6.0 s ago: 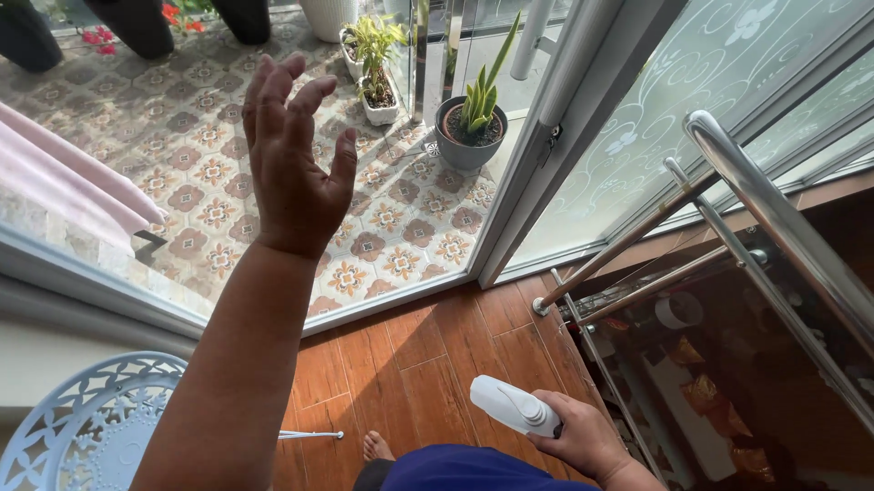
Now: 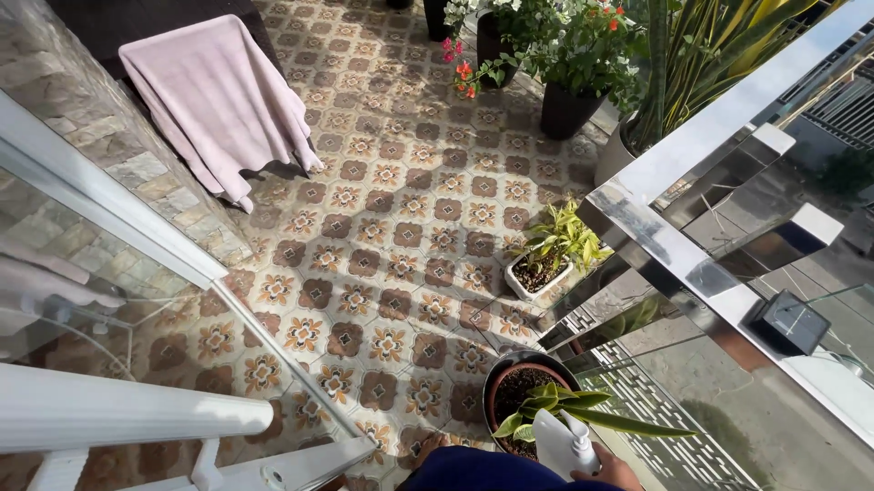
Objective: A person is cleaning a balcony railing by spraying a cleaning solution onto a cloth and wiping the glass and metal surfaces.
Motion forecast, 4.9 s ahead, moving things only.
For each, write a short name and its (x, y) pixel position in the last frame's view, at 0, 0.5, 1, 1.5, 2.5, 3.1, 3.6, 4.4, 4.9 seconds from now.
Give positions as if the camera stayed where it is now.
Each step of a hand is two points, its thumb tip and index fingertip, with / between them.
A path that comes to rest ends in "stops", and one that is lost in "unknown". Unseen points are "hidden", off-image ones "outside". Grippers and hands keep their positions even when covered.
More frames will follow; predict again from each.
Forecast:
white pump bottle: (563, 445) (562, 449) (548, 434) (518, 384) (467, 375) (445, 353) (443, 402) (457, 377) (477, 361)
dark grey cloth: hidden hidden hidden (569, 375) (528, 363) (510, 376) (503, 413) (538, 379) (516, 367)
right hand: (573, 475)/(584, 441) (574, 480)/(582, 448) (559, 457)/(569, 424) (525, 407)/(543, 382) (497, 378)/(499, 335) (489, 329)/(498, 353) (478, 383)/(481, 349) (546, 367)/(543, 352) (529, 351)/(525, 341)

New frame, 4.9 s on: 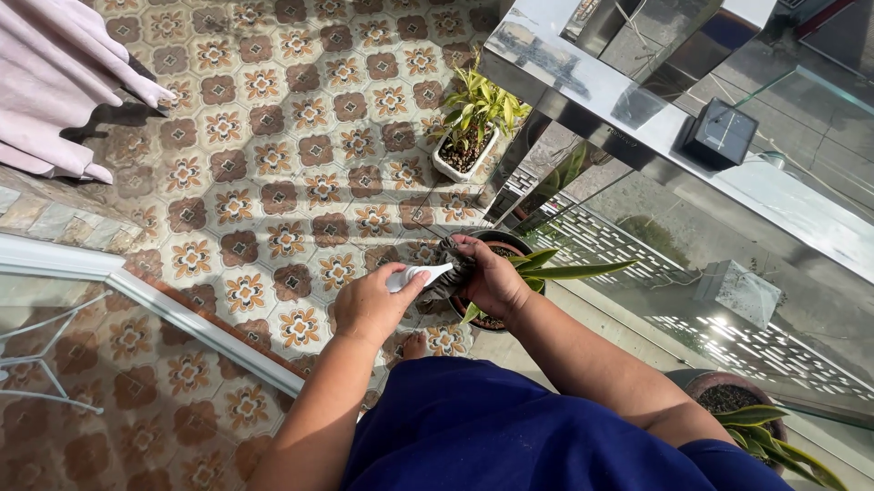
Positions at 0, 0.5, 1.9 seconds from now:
white pump bottle: (404, 282) (411, 270) (381, 299)
dark grey cloth: (452, 266) (470, 247) (868, 250)
left hand: (425, 273)/(402, 273) (431, 262)/(407, 264) (364, 257)/(364, 281)
right hand: (460, 247)/(454, 237) (466, 251)/(471, 229) (853, 247)/(866, 240)

